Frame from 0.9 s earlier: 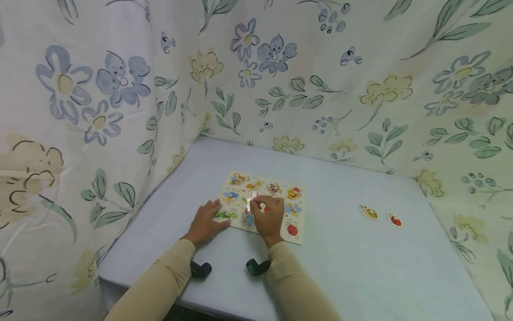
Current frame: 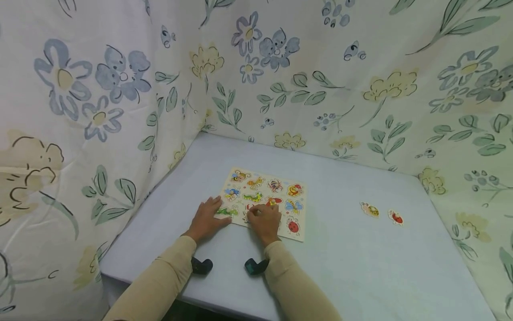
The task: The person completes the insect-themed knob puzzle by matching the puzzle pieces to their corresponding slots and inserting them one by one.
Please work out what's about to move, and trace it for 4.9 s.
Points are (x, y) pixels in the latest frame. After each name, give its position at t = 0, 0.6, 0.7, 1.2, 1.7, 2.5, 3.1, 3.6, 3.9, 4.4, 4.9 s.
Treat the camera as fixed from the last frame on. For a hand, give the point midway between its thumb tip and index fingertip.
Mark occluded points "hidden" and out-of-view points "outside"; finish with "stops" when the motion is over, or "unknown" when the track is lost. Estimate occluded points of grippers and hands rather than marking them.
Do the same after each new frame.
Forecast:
yellow snail puzzle piece: (370, 210) (370, 210) (370, 210) (370, 210) (370, 210) (370, 210) (370, 207) (399, 195) (415, 182) (437, 150) (451, 131)
right hand: (249, 212) (252, 209) (256, 207) (300, 189) (379, 163) (381, 204) (379, 209) (403, 197) (419, 184) (446, 152) (469, 128)

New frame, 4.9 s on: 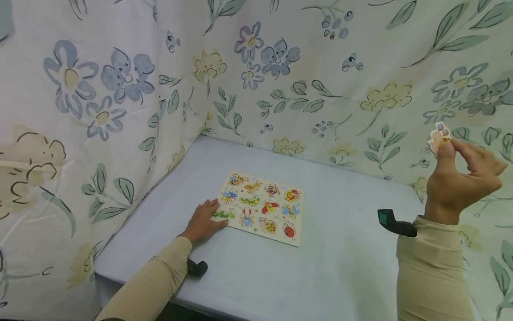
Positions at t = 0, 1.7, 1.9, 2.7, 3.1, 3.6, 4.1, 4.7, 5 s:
yellow snail puzzle piece: (440, 140) (270, 211) (266, 219) (265, 223) (268, 226) stops
right hand: (458, 138) (271, 211) (268, 218) (267, 225) (281, 221) (350, 196) (396, 207) (396, 221) (396, 225)

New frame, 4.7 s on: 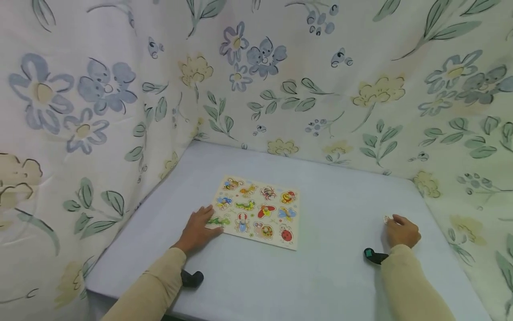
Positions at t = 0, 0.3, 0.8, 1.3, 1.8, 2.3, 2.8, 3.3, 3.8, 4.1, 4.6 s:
red ladybug puzzle piece: (387, 220) (388, 220) (394, 212) (399, 194) (397, 185) (354, 186) (309, 192) (290, 212) (284, 231) stops
right hand: (395, 219) (396, 223) (402, 213) (410, 192) (409, 185) (365, 184) (317, 191) (293, 210) (287, 225) (284, 231) (284, 233)

